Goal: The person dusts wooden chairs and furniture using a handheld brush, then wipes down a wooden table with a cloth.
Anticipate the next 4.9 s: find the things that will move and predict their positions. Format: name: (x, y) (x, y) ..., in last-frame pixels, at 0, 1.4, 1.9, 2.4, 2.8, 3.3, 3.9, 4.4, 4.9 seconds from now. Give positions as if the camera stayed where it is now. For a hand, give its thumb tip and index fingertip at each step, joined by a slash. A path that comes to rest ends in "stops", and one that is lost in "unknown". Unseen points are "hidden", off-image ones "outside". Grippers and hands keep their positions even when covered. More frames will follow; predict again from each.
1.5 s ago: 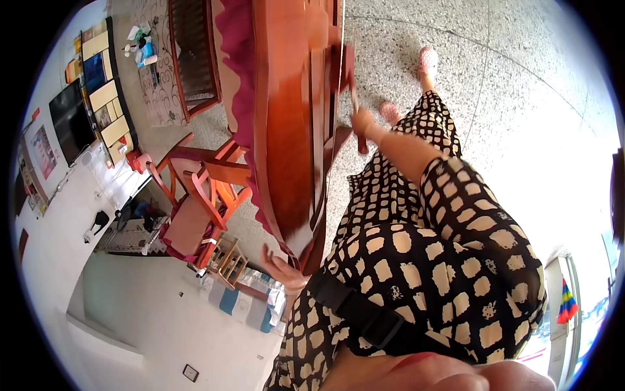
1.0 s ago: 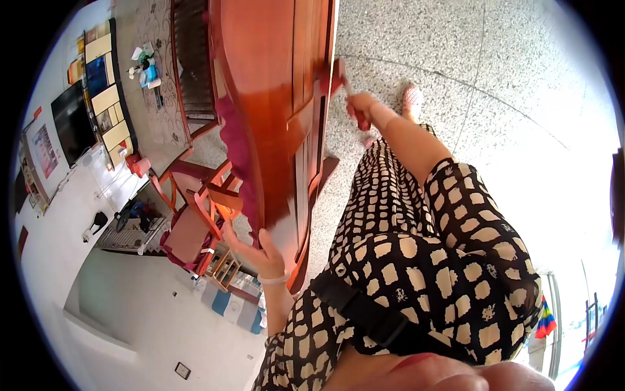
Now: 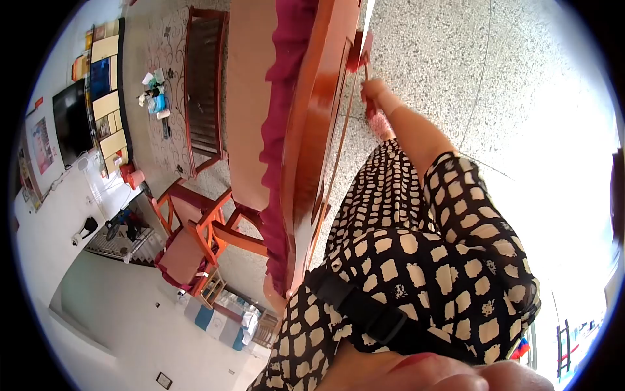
red hand brush: (367, 66) outside (401, 6) outside outside outside outside (401, 41) (413, 42)
left hand: (286, 287)/(268, 276) (325, 54)/(272, 42) (326, 55)/(273, 40) (329, 54)/(273, 41) (322, 56)/(274, 39) (324, 55)/(271, 42) (316, 49)/(261, 27) (404, 112)/(368, 87) (410, 254)/(404, 259)
right hand: (359, 93)/(363, 95) outside (396, 18)/(398, 23) (391, 3)/(390, 4) outside outside outside (403, 84)/(406, 87) (410, 72)/(417, 75)

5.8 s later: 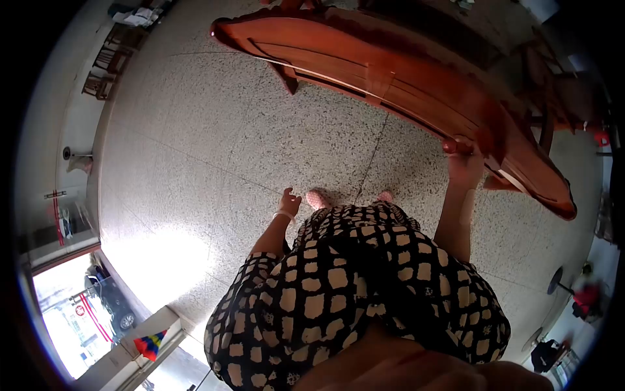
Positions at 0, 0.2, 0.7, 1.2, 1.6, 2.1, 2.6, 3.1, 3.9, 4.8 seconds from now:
red hand brush: (463, 147) (397, 103) (227, 75) (252, 75) (249, 73) (191, 85) (188, 82) (225, 50) (213, 11) outside
left hand: (300, 199)/(290, 190) (264, 208)/(258, 203) (257, 257)/(256, 253) (238, 203)/(238, 203) (239, 186)/(240, 187) (197, 190)/(199, 192) (187, 156)/(191, 155) (190, 165)/(192, 165) (176, 57)/(179, 59) outside
right hand: (473, 141)/(475, 138) (404, 99)/(406, 90) (209, 77)/(209, 79) (258, 85)/(258, 89) (260, 79)/(257, 81) (193, 99)/(191, 102) (192, 102)/(198, 103) (223, 64)/(229, 63) (209, 21)/(205, 24) outside

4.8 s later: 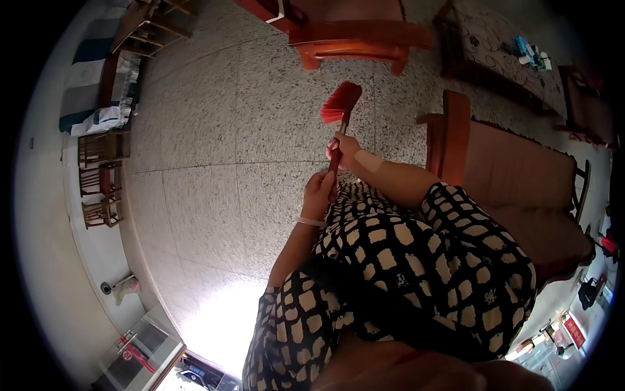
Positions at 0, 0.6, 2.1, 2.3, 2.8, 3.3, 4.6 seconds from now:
red hand brush: (345, 122) (361, 87) (338, 61) (277, 59) (340, 63) (349, 58) (402, 15)
left hand: (330, 172)/(334, 178) (263, 146)/(265, 149) (272, 117)/(273, 122) (270, 125)/(270, 130) (255, 145)/(259, 148) (274, 137)/(275, 140) (242, 77)/(244, 82)
right hand: (335, 134)/(336, 139) (350, 94)/(350, 97) (329, 69)/(329, 71) (293, 72)/(297, 74) (336, 80)/(339, 82) (346, 65)/(348, 68) (386, 40)/(391, 38)

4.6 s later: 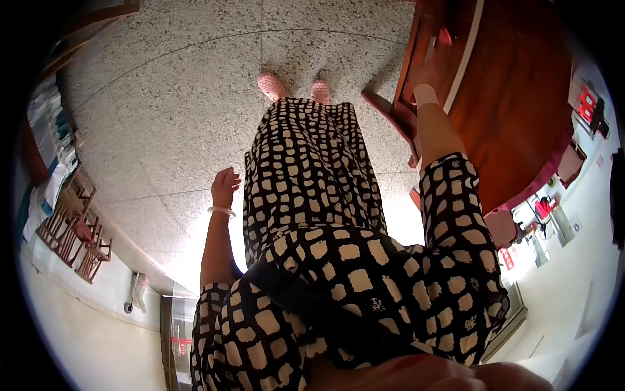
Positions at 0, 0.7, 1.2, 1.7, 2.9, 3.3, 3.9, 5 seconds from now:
red hand brush: (435, 49) (400, 94) (404, 68) (403, 44) (386, 60) outside (364, 40) outside
left hand: (231, 172)/(233, 170) (228, 165)/(230, 164) (240, 155)/(242, 153) (234, 159)/(235, 159) (204, 94)/(206, 95) (143, 57)/(146, 61) outside unknown
right hand: (406, 85)/(411, 77) (390, 109)/(397, 100) (392, 82)/(398, 71) (393, 56)/(400, 47) (372, 82)/(386, 69) (346, 27)/(360, 26) (340, 41)/(336, 44) outside

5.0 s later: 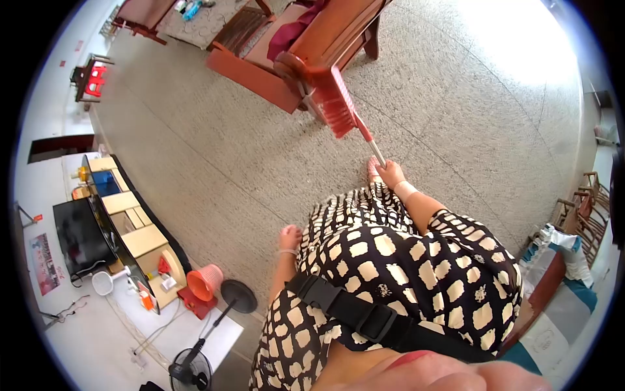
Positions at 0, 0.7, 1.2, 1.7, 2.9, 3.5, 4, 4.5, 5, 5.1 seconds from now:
red hand brush: (358, 123) (422, 9) (396, 129) (346, 145) (221, 101) (260, 101) (215, 100) (210, 91) (238, 106) (215, 97)
left hand: (294, 226)/(295, 226) (317, 217)/(316, 219) (307, 223)/(309, 225) (257, 220)/(259, 220) (208, 197)/(213, 197) (200, 203)/(205, 205) (185, 198)/(190, 200) (180, 191)/(184, 193) (168, 163)/(173, 165) (167, 160)/(172, 161)
right hand: (378, 167)/(382, 166) (408, 38)/(411, 46) (394, 146)/(394, 149) (345, 152)/(346, 154) (223, 108)/(222, 107) (261, 98)/(260, 95) (216, 104)/(216, 103) (211, 97)/(211, 96) (236, 108)/(236, 107) (214, 104)/(212, 103)

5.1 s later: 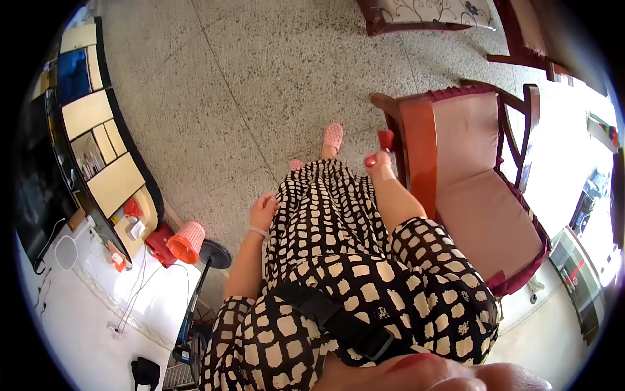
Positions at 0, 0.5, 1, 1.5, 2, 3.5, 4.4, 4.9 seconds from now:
red hand brush: (383, 148) (356, 81) (351, 6) outside hidden hidden hidden hidden
left hand: (272, 198)/(274, 197) (236, 172)/(237, 174) (184, 100)/(190, 105) (181, 32)/(186, 37) outside unknown
right hand: (373, 152)/(374, 152) (348, 101)/(346, 105) (351, 46)/(364, 38) outside outside unknown

